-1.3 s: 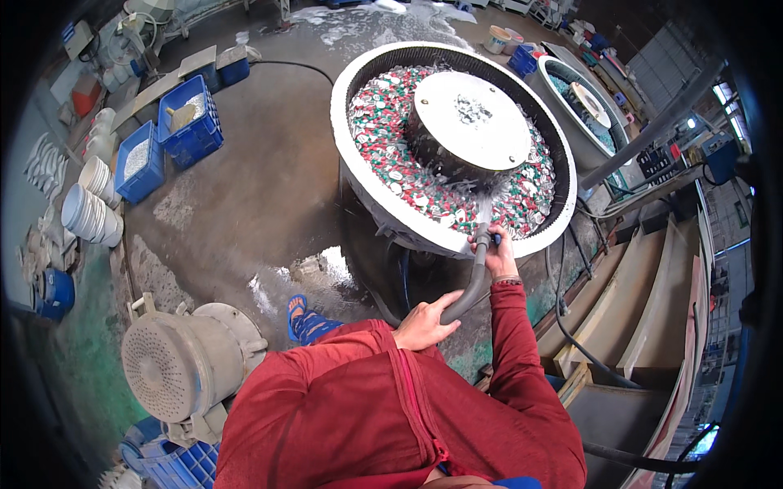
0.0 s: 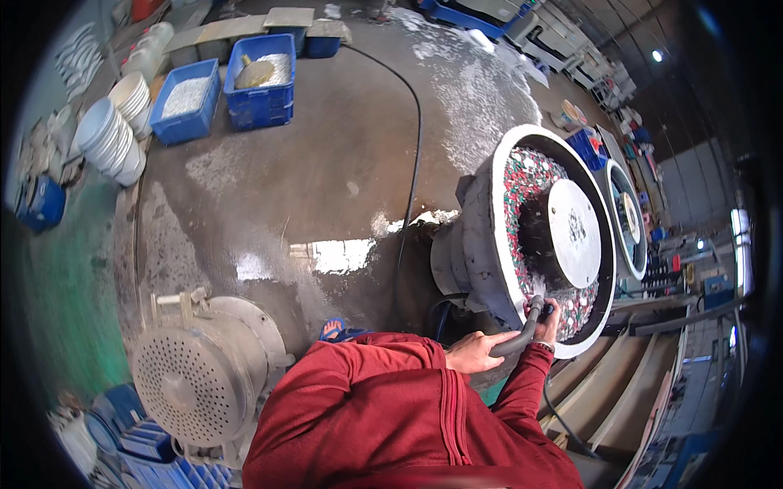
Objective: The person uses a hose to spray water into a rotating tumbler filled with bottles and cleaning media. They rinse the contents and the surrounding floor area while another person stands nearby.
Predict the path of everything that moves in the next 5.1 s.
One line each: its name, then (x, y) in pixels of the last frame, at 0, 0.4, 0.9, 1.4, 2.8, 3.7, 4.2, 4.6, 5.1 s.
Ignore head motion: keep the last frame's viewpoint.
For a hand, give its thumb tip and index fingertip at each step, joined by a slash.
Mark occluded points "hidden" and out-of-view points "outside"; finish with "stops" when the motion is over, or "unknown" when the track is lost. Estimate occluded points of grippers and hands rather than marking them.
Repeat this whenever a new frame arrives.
grey water hose with blue valve: (525, 335) (528, 355) (534, 354) (537, 366) (523, 367) (532, 346) (504, 330) (509, 347) (524, 364)
left hand: (504, 358)/(521, 326) (501, 380)/(514, 363) (508, 398)/(513, 392) (517, 407)/(522, 403) (515, 411)/(519, 403) (515, 392)/(520, 382) (486, 370)/(493, 358) (480, 384)/(491, 371) (498, 398)/(507, 386)
right hand: (547, 298)/(537, 298) (557, 325)/(551, 320) (558, 317)/(554, 306) (559, 326)/(554, 319) (535, 318)/(529, 314) (550, 304)/(542, 298) (527, 285)/(519, 281) (538, 312)/(532, 307) (550, 330)/(545, 322)

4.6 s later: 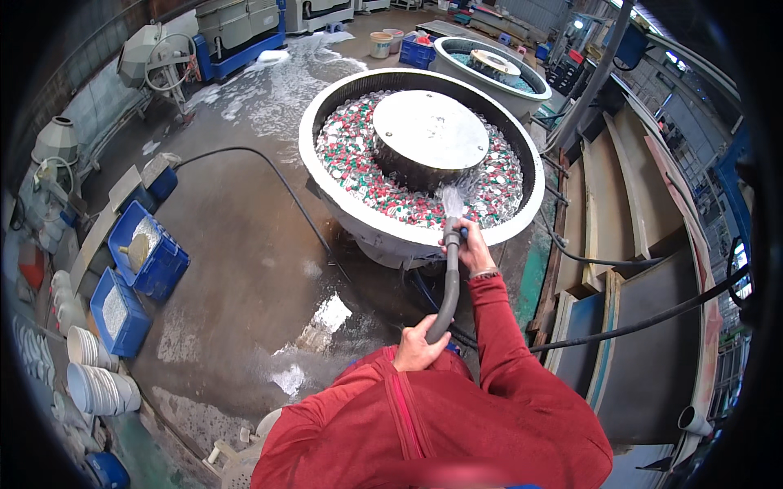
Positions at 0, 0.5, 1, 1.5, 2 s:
grey water hose with blue valve: (451, 279) (488, 274) (457, 264) (483, 281) (434, 279)
left hand: (447, 334)/(447, 316) (486, 326)/(485, 309) (477, 312)/(468, 297) (471, 333)/(470, 312) (443, 334)/(439, 314)
right hand: (455, 224)/(449, 225) (488, 223)/(479, 221) (435, 207)/(426, 209) (487, 231)/(477, 229) (431, 224)/(426, 225)

